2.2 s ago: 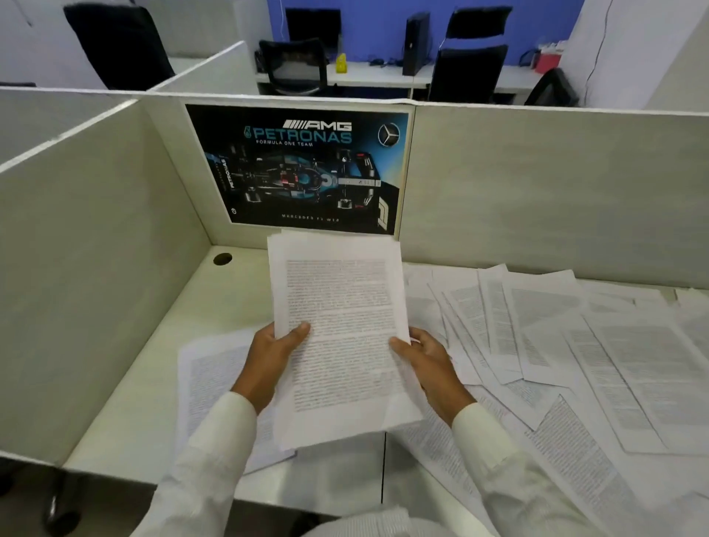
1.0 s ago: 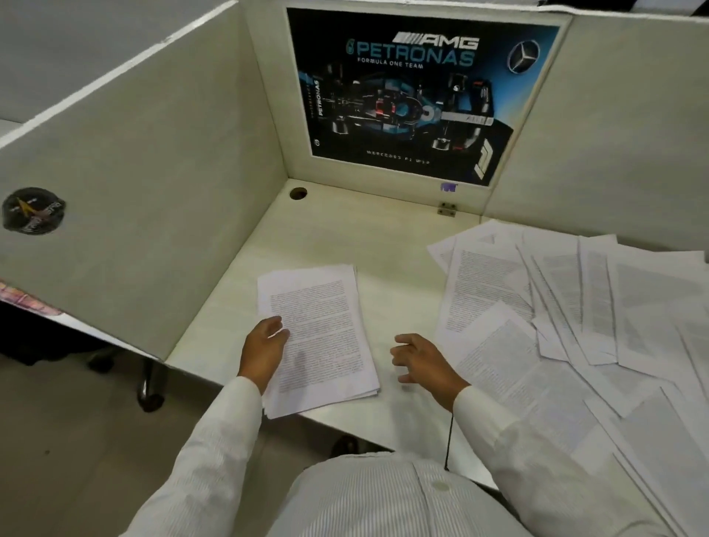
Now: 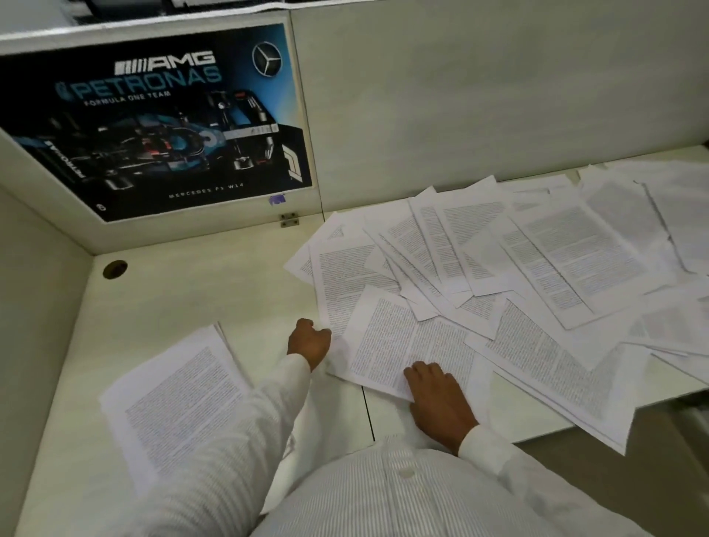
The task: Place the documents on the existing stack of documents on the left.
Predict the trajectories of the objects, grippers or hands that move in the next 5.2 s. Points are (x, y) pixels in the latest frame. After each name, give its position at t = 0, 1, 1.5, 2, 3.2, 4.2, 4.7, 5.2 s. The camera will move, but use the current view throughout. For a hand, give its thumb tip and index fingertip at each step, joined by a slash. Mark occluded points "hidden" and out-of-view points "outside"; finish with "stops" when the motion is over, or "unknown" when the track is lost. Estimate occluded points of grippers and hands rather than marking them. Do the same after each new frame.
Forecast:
bunch of printed white sheets: (382, 321) (372, 286) (390, 294) (395, 288) (372, 306) (374, 314) (296, 327) (295, 337)
left hand: (326, 330)/(311, 324) (355, 318)/(347, 319) (356, 292)/(360, 301) (360, 309)/(357, 308) (336, 354)/(334, 350) (340, 343)/(325, 338) (279, 370)/(264, 367) (293, 375)/(291, 368)
right hand: (421, 419)/(414, 394) (412, 310)/(416, 304) (419, 315)/(443, 277) (445, 273)/(444, 277) (389, 353)/(389, 363) (433, 316)/(438, 316) (392, 321)/(395, 326) (384, 320)/(376, 321)

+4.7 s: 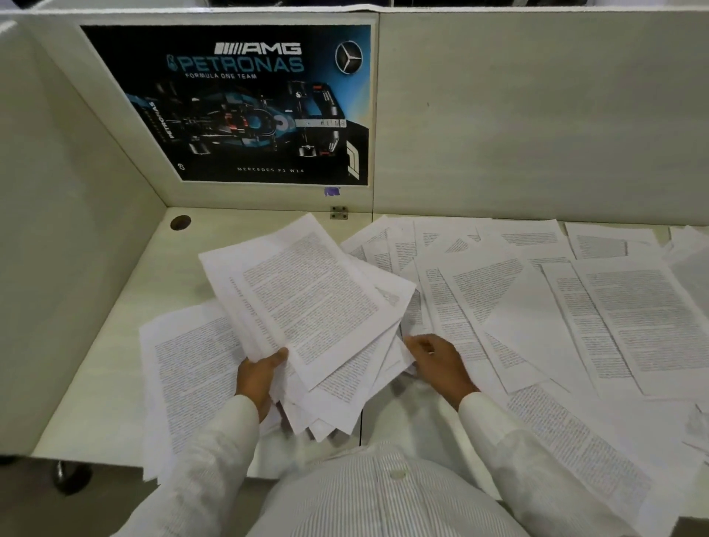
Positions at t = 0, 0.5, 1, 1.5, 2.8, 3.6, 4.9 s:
bunch of printed white sheets: (310, 316) (310, 322) (318, 344) (323, 373) (335, 376) (322, 347) (338, 200)
left hand: (288, 351)/(276, 344) (298, 359)/(300, 353) (293, 353)/(299, 349) (300, 391)/(298, 382) (291, 376)/(299, 383) (285, 366)/(291, 349) (301, 214)/(295, 203)
right hand: (407, 336)/(410, 342) (397, 333)/(389, 332) (452, 276)/(444, 290) (452, 288)/(444, 299) (387, 331)/(385, 332) (361, 330)/(368, 323) (411, 248)/(382, 253)

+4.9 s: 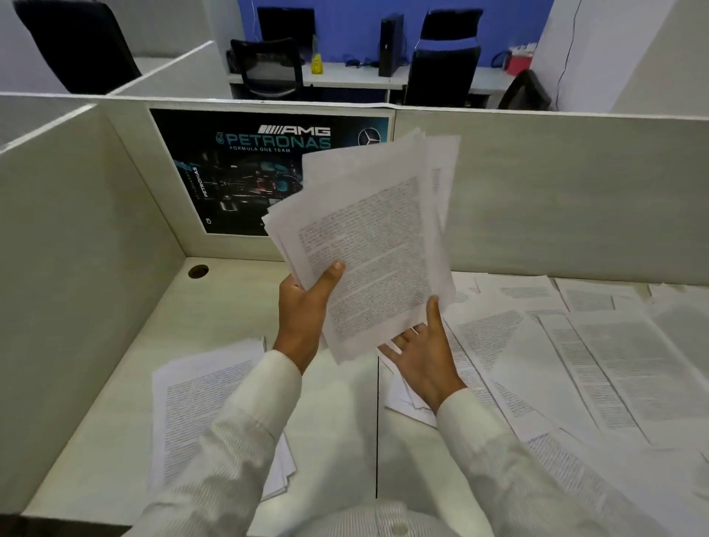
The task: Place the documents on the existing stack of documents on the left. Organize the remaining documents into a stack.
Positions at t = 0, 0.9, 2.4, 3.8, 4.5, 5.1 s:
bunch of printed white sheets: (366, 252) (352, 339) (335, 430) (213, 415) stops
left hand: (338, 263)/(332, 254) (326, 343)/(324, 329) (297, 445)/(299, 436) (198, 427)/(201, 415) (366, 390)/(361, 381) (399, 339)/(395, 344)
right hand: (428, 295)/(398, 300) (390, 352)/(400, 333) (369, 418)/(365, 411) (311, 437)/(313, 428) (457, 405)/(459, 399) (487, 396)/(497, 392)

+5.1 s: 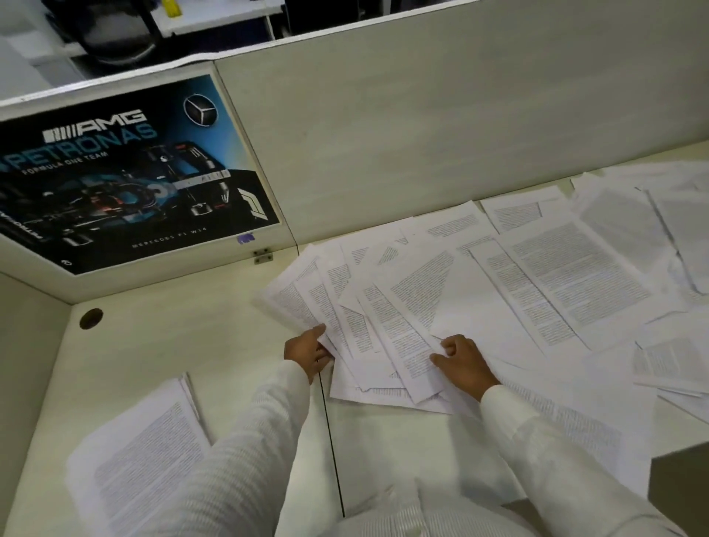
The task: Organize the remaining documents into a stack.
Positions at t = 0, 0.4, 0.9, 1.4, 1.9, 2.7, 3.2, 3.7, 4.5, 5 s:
bunch of printed white sheets: (338, 316) (349, 309) (315, 304) (241, 314) (209, 369) (230, 411) (291, 414) (306, 393) (316, 397) (314, 400)
left hand: (328, 330)/(326, 336) (380, 341)/(367, 335) (332, 348)/(319, 344) (223, 378)/(205, 378) (198, 435)/(183, 429) (179, 465)/(179, 443) (246, 436)/(246, 425) (268, 430)/(264, 422) (260, 453)/(257, 441) (249, 436)/(258, 423)
right hand: (431, 356)/(442, 346) (448, 343)/(448, 343) (453, 341)/(449, 340) (403, 338)/(407, 340) (302, 366)/(332, 316) (300, 411)/(298, 382) (340, 422)/(343, 397) (385, 347)/(384, 337) (351, 383)/(351, 366) (333, 379)/(334, 358)

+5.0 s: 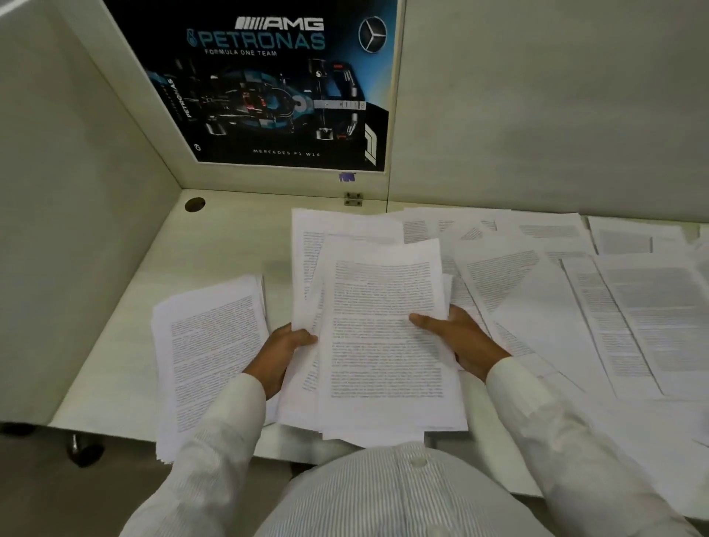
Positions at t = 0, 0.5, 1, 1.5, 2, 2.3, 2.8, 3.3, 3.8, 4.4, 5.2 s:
bunch of printed white sheets: (377, 332) (374, 332) (364, 235) (429, 196) (414, 180) (393, 208) (401, 192) (378, 221) (358, 348) (284, 345) (208, 322)
left hand: (318, 337)/(327, 330) (341, 327)/(346, 315) (334, 239)/(332, 232) (390, 196)/(391, 185) (377, 186)/(377, 169) (387, 232)/(383, 206) (384, 218)/(378, 201) (366, 252)/(359, 239) (319, 352)/(334, 344) (243, 370)/(242, 360) (170, 364)/(169, 354)
right hand: (409, 315)/(409, 302) (423, 304)/(411, 294) (419, 282)/(416, 279) (456, 247)/(428, 256) (458, 255)/(437, 259) (456, 259)/(451, 242) (500, 243)/(474, 231) (440, 275)/(447, 273) (384, 313)/(384, 298) (322, 351)/(314, 339) (289, 370)/(301, 353)

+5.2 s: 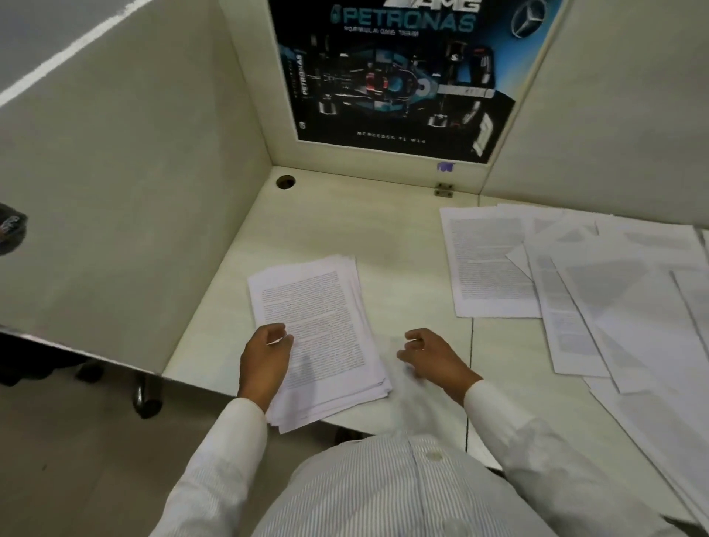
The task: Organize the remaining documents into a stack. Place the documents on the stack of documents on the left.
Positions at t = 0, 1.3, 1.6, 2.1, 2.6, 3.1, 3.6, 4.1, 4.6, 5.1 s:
bunch of printed white sheets: (532, 282) (501, 276) (496, 275) (512, 274) (521, 278) (500, 297) (487, 314) (471, 323) (444, 317) (409, 305)
left hand: (289, 332)/(285, 323) (495, 278)/(452, 274) (494, 282)/(474, 274) (536, 264)/(516, 264) (541, 260)/(521, 258) (486, 277)/(475, 275) (453, 296)/(442, 292) (452, 288)/(439, 289) (447, 300)/(431, 296) (409, 291)/(393, 291)
right hand: (397, 351)/(404, 337) (559, 342)/(610, 329) (568, 349)/(603, 338) (603, 331)/(623, 328) (556, 357)/(590, 341) (644, 330)/(633, 334) (525, 346)/(515, 339) (563, 330)/(587, 327) (535, 322)/(536, 325) (517, 298)/(556, 292)

